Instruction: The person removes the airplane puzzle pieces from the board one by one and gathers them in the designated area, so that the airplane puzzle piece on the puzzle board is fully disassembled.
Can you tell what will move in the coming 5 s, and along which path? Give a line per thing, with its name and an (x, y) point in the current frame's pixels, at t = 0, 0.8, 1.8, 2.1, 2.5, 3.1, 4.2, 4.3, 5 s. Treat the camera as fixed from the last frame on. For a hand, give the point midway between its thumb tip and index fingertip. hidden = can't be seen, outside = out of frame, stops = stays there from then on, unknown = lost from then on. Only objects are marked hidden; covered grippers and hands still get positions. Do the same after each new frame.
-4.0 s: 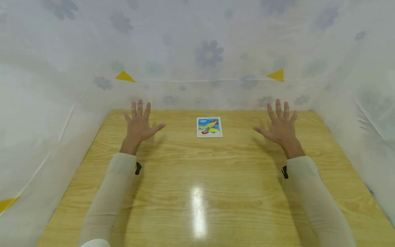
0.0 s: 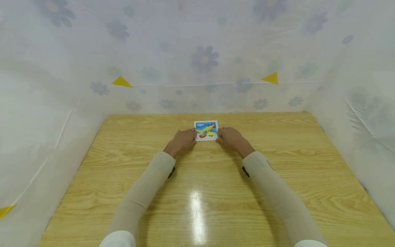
airplane puzzle board: (206, 130) (208, 135) (215, 144) (218, 148) (219, 150) (221, 154) stops
blue corner puzzle piece with cloud: (200, 126) (200, 126) (200, 126) (200, 126) (200, 126) (200, 126) (200, 126) (200, 126) (215, 142)
left hand: (198, 139) (198, 145) (205, 154) (206, 157) (208, 159) (210, 163) (215, 150) stops
right hand: (220, 140) (224, 145) (231, 154) (234, 158) (236, 160) (238, 165) (224, 159) (223, 159) (221, 160)

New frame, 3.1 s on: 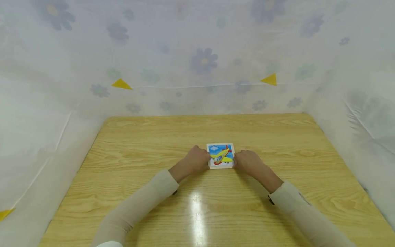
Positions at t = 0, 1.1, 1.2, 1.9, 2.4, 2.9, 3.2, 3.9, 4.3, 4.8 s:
left hand: (209, 165) (214, 152) (214, 152) (215, 152) (215, 151) (214, 151) (215, 151) (215, 144) (215, 144) (207, 144)
right hand: (238, 166) (224, 160) (222, 161) stops

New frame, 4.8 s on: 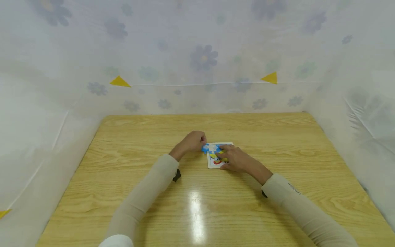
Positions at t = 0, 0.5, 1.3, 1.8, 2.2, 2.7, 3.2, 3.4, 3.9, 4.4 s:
blue corner puzzle piece with cloud: (206, 148) (191, 146) (178, 150) stops
left hand: (206, 143) (191, 141) (179, 146) (177, 146) (177, 146) (184, 143) (197, 140) (202, 141) (212, 144) (217, 149)

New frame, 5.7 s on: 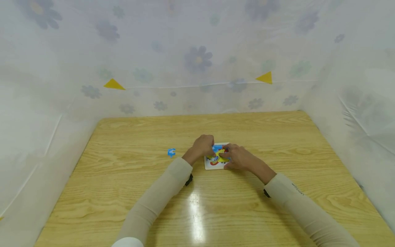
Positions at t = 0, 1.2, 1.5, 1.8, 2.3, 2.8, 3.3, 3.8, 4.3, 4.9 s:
blue sky edge puzzle piece: (217, 148) (218, 147) (218, 147) (217, 145) (205, 146) (193, 147) (186, 148) (183, 150) stops
left hand: (216, 152) (217, 145) (217, 145) (216, 143) (203, 143) (192, 144) (184, 145) (182, 147) (182, 148) (185, 145)

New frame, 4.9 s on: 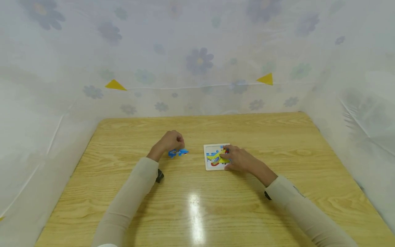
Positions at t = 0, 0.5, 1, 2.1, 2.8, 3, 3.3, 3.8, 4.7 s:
corner puzzle piece with red airplane tail: (223, 150) (223, 150) (223, 150) (226, 150) (226, 149) (226, 149) (226, 148) (225, 148) (210, 149)
left hand: (185, 145) (201, 143) (213, 147) (225, 151) (225, 151) (225, 151) (225, 146) (224, 145) (209, 144)

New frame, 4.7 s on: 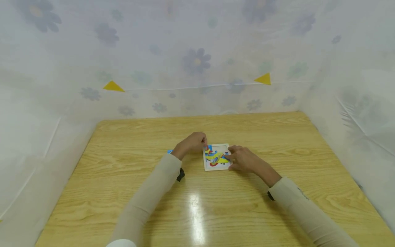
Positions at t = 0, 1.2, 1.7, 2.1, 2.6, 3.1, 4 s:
corner puzzle piece with red airplane tail: (208, 149) (193, 151) (192, 153) (192, 153) hidden hidden hidden
left hand: (207, 144) (191, 148) (191, 148) (196, 148) (207, 153) (211, 157) (211, 158)
right hand: (228, 163) (229, 162) (228, 163) (229, 163) (223, 166) (219, 168) (219, 166)

